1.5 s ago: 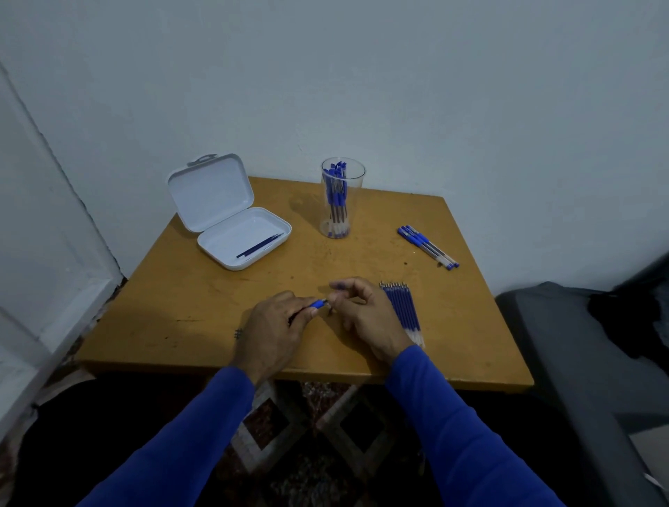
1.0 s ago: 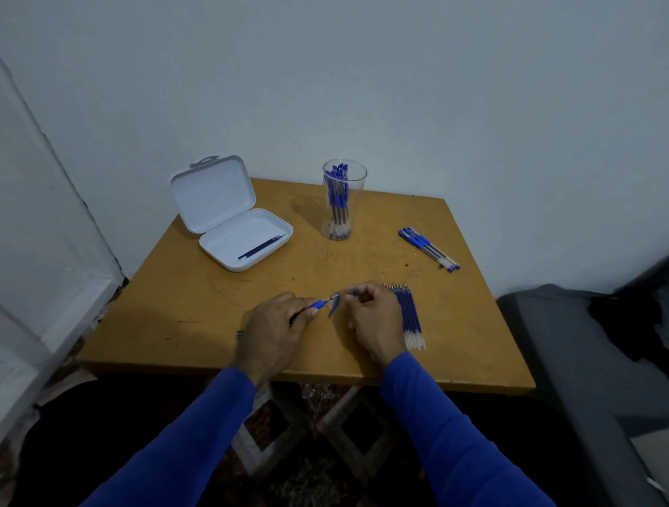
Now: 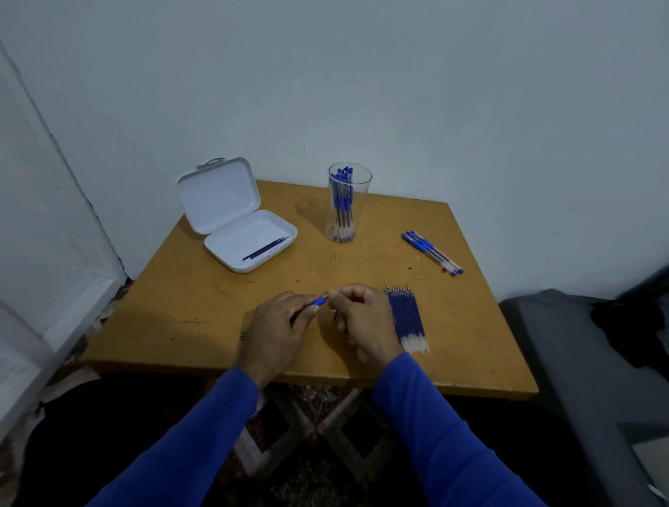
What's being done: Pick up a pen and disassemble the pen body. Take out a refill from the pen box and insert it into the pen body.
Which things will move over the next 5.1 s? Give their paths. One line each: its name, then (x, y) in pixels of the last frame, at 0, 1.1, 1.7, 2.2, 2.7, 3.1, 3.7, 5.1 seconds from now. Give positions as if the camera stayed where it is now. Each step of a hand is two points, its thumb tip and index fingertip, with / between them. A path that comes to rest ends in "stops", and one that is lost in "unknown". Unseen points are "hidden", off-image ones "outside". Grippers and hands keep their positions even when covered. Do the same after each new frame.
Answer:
clear pen with blue grip: (303, 309) (306, 307) (327, 301) (326, 303) (326, 303) (298, 281) (195, 267) (260, 285)
blue ink refill: (330, 296) (383, 290) (420, 316) (420, 317) (420, 317) hidden hidden hidden
blue ink refill: (263, 249) (263, 249) (263, 249) (263, 249) (263, 249) (263, 249) (254, 253) (313, 244)
left hand: (315, 303)/(320, 295) (317, 301)/(320, 295) (335, 293)/(333, 286) (335, 295)/(332, 287) (335, 294)/(332, 286) (308, 275)/(306, 269) (204, 261)/(202, 255) (272, 280)/(275, 270)
right hand: (334, 289)/(330, 300) (395, 270)/(403, 256) (419, 300)/(423, 296) (421, 301)/(422, 297) (421, 300)/(420, 298) (368, 273)/(373, 266) (256, 245)/(248, 244) (299, 263)/(298, 261)

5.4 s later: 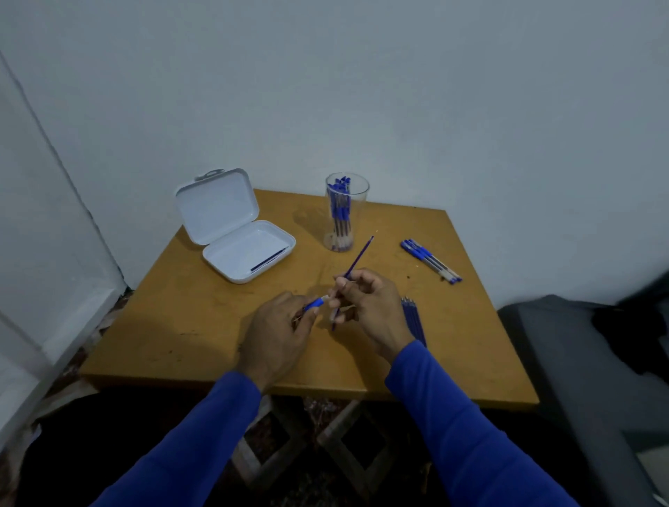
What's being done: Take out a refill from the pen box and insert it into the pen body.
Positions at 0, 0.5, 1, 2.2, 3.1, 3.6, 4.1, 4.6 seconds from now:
small metal pen tip: (343, 315) (343, 315) (343, 315) (346, 300) (341, 301) stops
blue ink refill: (354, 264) (372, 275) (352, 291) (332, 305) hidden hidden hidden hidden
left hand: (313, 305)/(315, 296) (327, 313)/(330, 302) stops
right hand: (342, 281)/(336, 284) (358, 284)/(353, 289) (352, 281)/(349, 293) (351, 299)/(349, 301) (341, 301)/(339, 298) (343, 297)/(341, 300) (343, 302)/(338, 303) (341, 292)/(341, 311)

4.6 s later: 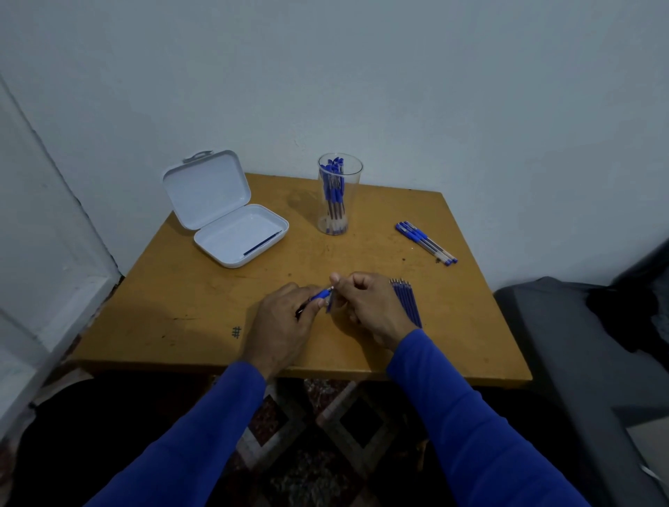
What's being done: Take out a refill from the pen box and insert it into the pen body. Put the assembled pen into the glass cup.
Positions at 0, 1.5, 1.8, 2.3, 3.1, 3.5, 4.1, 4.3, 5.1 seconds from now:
clear pen with blue grip: (308, 301) (304, 296) (309, 299) (311, 301) (312, 299) (336, 245) (364, 114) (354, 138) (346, 192)
clear and blue pen cap: (330, 303) hidden (352, 282) (348, 280) (338, 283) (358, 224) (378, 87) (360, 116) hidden
left hand: (319, 296)/(322, 285) (314, 292)/(315, 282) (318, 295)/(318, 283) (319, 297)/(319, 282) (319, 296)/(320, 283) (322, 270)/(319, 254) (338, 246)/(330, 232) (338, 247)/(328, 236) (337, 249)/(330, 240)
right hand: (335, 274)/(336, 294) (321, 292)/(329, 285) (349, 273)/(358, 271) (340, 276)/(350, 276) (331, 284)/(344, 277) (351, 228)/(362, 215) (375, 103)/(378, 80) (358, 126)/(359, 114) (371, 161)/(369, 164)

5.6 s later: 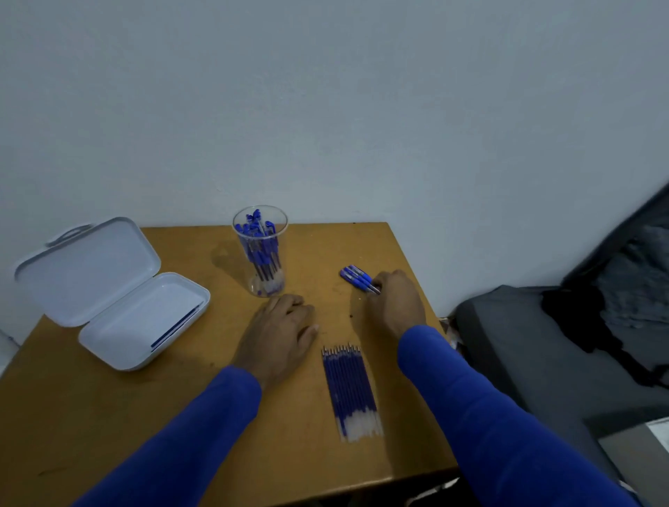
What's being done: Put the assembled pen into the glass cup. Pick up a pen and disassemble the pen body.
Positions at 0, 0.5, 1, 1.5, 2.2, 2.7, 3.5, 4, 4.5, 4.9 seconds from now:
clear pen with blue grip: (368, 291) (369, 293) (341, 296) (247, 371) (229, 406) (229, 408) (222, 404) (223, 402) (224, 410) (227, 407)
clear and blue pen cap: (346, 276) (349, 276) (316, 274) (257, 334) (260, 381) (262, 386) (274, 378) (264, 393) (252, 411) (252, 411)
left hand: (316, 321)/(311, 303) (315, 321)/(310, 306) (300, 324)/(297, 310) (224, 362)/(239, 348) (239, 404)/(245, 383) (238, 402)/(250, 389) (234, 397)/(243, 382) (233, 401)/(242, 379) (240, 406)/(242, 378) (237, 403)/(245, 384)
right hand: (377, 289)/(375, 287) (374, 294)/(373, 290) (340, 296)/(342, 298) (223, 376)/(260, 310) (248, 382)/(252, 377) (256, 383)/(253, 380) (275, 364)/(269, 365) (265, 365)/(270, 357) (258, 371)/(260, 393) (262, 384)/(253, 374)

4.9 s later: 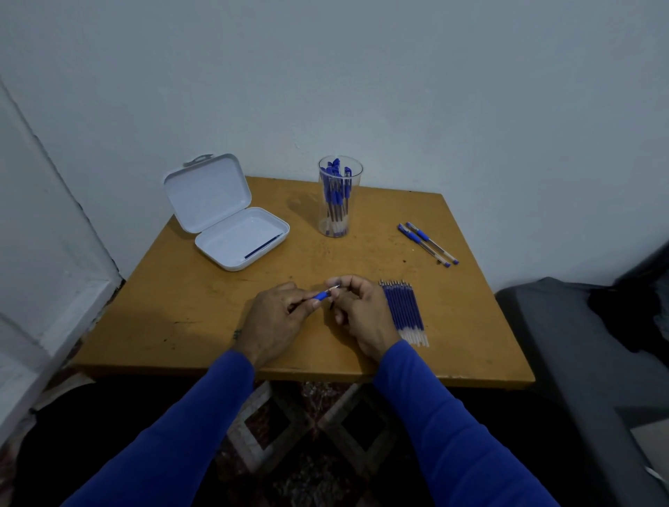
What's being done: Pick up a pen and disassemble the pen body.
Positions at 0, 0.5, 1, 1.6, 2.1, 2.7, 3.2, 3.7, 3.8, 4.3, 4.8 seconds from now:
blue ink refill: hidden hidden hidden hidden hidden hidden hidden (330, 287) (331, 286) (358, 273) (423, 287)
right hand: (334, 290)/(328, 282) (332, 285)/(335, 277) (333, 280)/(333, 291) (352, 280)/(347, 280) (346, 293)/(345, 289) (347, 294)/(345, 290) (343, 293)/(348, 283) (351, 271)/(344, 276) (350, 270)/(345, 274) (370, 259)/(367, 257) (417, 276)/(426, 269)

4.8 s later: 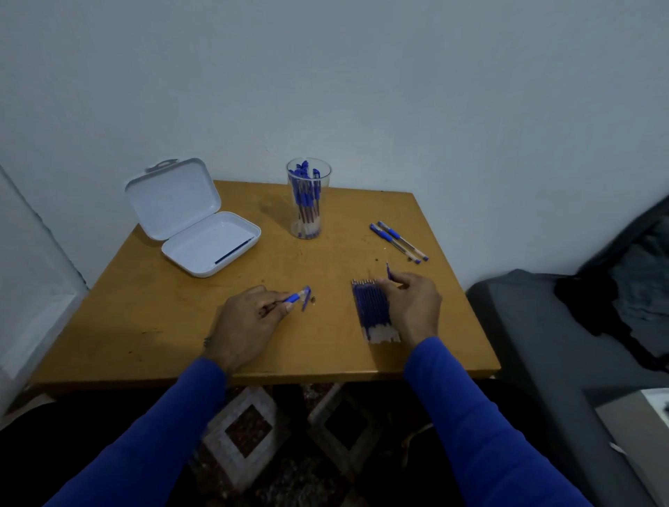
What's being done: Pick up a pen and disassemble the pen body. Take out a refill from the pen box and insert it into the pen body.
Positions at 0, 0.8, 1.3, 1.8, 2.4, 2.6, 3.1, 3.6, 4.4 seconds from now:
clear pen with blue grip: (279, 303) (280, 303) (279, 303) (273, 293) (162, 277) (149, 279) (152, 280) (152, 281) (258, 294)
blue ink refill: (393, 284) (388, 309) (389, 309) hidden hidden hidden hidden hidden hidden
blue ink refill: (233, 251) (233, 251) (233, 251) (233, 251) (233, 251) (233, 251) (224, 254) (218, 244) (313, 252)
left hand: (289, 302)/(292, 291) (289, 301)/(291, 288) (289, 300)/(291, 288) (283, 291)/(285, 282) (170, 273)/(170, 264) (157, 275)/(157, 264) (159, 273)/(158, 261) (159, 272)/(160, 262) (269, 290)/(272, 277)
right hand: (386, 273)/(395, 266) (388, 294)/(391, 292) (389, 294)/(389, 295) (373, 280)/(376, 281) (240, 246)/(229, 245) (227, 241)/(219, 243) (222, 256)/(218, 250) (215, 248)/(210, 244) (302, 258)/(297, 269)

